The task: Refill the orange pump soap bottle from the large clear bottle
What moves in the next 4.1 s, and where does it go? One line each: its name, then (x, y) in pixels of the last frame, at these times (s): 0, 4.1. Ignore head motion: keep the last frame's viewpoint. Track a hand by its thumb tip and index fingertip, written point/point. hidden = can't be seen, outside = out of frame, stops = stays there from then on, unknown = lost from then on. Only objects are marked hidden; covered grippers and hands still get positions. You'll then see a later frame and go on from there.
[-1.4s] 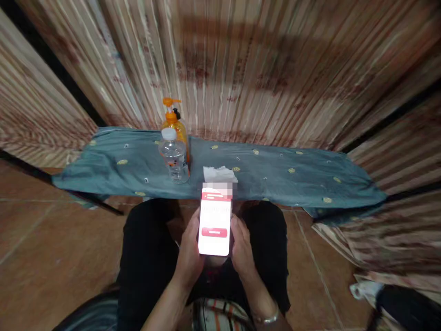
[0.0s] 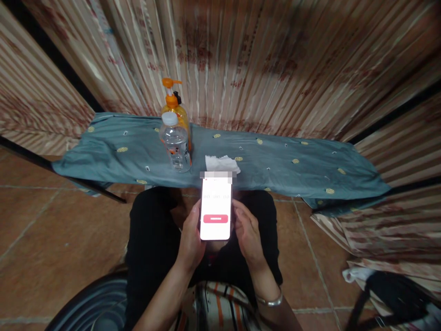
smartphone: (216, 206) (327, 164)
left hand: (199, 202)/(211, 197) (185, 164)/(144, 139)
right hand: (235, 207)/(225, 201) (273, 209)/(282, 202)

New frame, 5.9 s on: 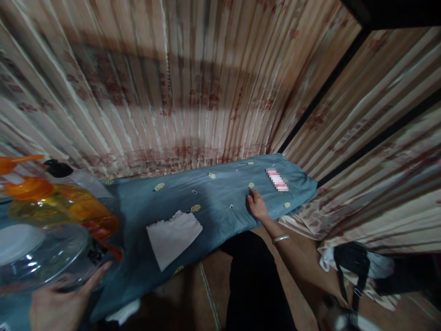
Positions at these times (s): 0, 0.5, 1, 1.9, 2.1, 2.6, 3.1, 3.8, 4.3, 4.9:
large clear bottle: hidden (103, 244) (103, 251) (120, 252) (120, 250) (119, 248) (109, 254) (118, 252) (104, 251) (101, 247)
white bottle cap: (17, 242) (62, 230) outside hidden hidden hidden hidden hidden hidden hidden
right hand: (248, 194)/(247, 188) (137, 228)/(140, 197) (23, 253)/(12, 246) outside (28, 272)/(64, 235) (15, 281)/(59, 223) (9, 283)/(41, 244) (35, 269)/(70, 251) (12, 275)/(44, 247) (52, 264)/(67, 228)

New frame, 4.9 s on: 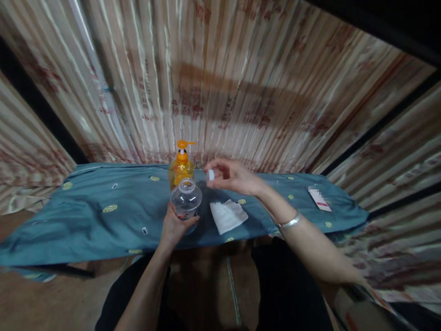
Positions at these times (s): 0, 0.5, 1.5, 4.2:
white bottle cap: (211, 175) (241, 188) (283, 207) (283, 207)
orange soap bottle: (181, 172) (181, 172) (178, 173) (243, 187)
orange pump dispenser: (182, 154) (182, 154) (181, 157) (247, 172)
left hand: (187, 205)/(181, 200) (196, 220)/(174, 202) (176, 226)/(151, 211) unknown

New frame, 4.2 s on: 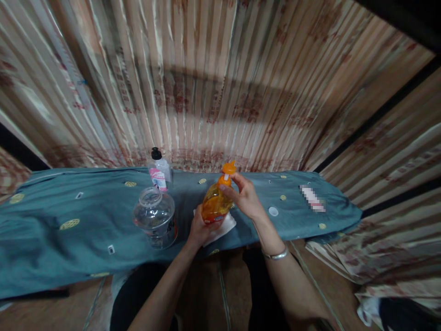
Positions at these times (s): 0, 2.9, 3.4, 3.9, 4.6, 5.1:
orange pump dispenser: (226, 178) (225, 180) (225, 179) (241, 152) (271, 130) (273, 128)
right hand: (215, 184)/(221, 182) (213, 187)/(222, 176) (216, 187)/(217, 176) (231, 161)/(231, 155) (264, 136)/(262, 130) (266, 129)/(260, 131)

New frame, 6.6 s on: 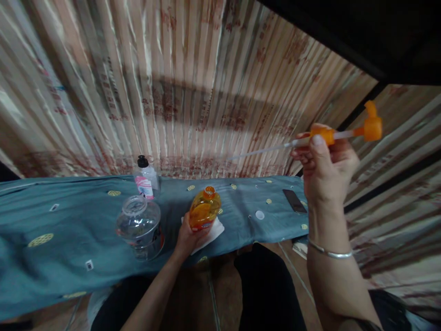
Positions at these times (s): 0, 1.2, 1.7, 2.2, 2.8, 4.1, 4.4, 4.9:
large clear bottle: (141, 228) (141, 228) (141, 228) (140, 227) (144, 225) (157, 219) (159, 223) (159, 233)
orange pump dispenser: (322, 136) (244, 195) stops
left hand: (201, 217)/(197, 211) (199, 219)/(195, 211) (191, 239)/(184, 225) (172, 248)/(174, 242) (138, 251)/(162, 245) (133, 236)/(146, 223) (134, 240)/(146, 229) (133, 250)/(138, 239)
right hand: (302, 140)/(304, 134) (240, 203)/(239, 190) (210, 245)/(213, 222) (121, 254)/(154, 202) (126, 238)/(152, 211) (198, 228)/(201, 214) (202, 222)/(213, 209) (202, 228)/(208, 212)

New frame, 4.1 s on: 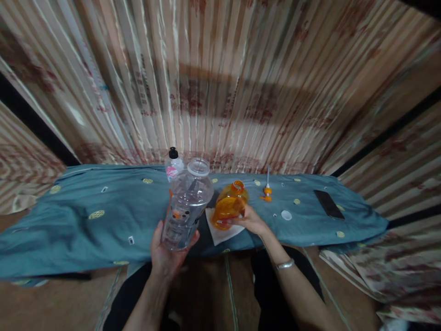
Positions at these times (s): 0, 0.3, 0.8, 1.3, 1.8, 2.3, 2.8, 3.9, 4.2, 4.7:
large clear bottle: (186, 207) (187, 211) (186, 220) (182, 224) (178, 226) (169, 228) (167, 228) (162, 229) stops
left hand: (166, 220)/(175, 209) (166, 224)/(175, 215) (165, 232)/(169, 223) (161, 233)/(163, 227) (154, 233)/(156, 225) (147, 242)/(145, 225) (147, 257)/(135, 228) (150, 257)/(124, 222) (154, 251)/(137, 228) (153, 248)/(137, 222)
right hand: (224, 220)/(226, 206) (226, 215)/(237, 203) (226, 220)/(231, 206) (224, 221)/(229, 206) (221, 222)/(228, 205) (220, 222)/(228, 201) stops

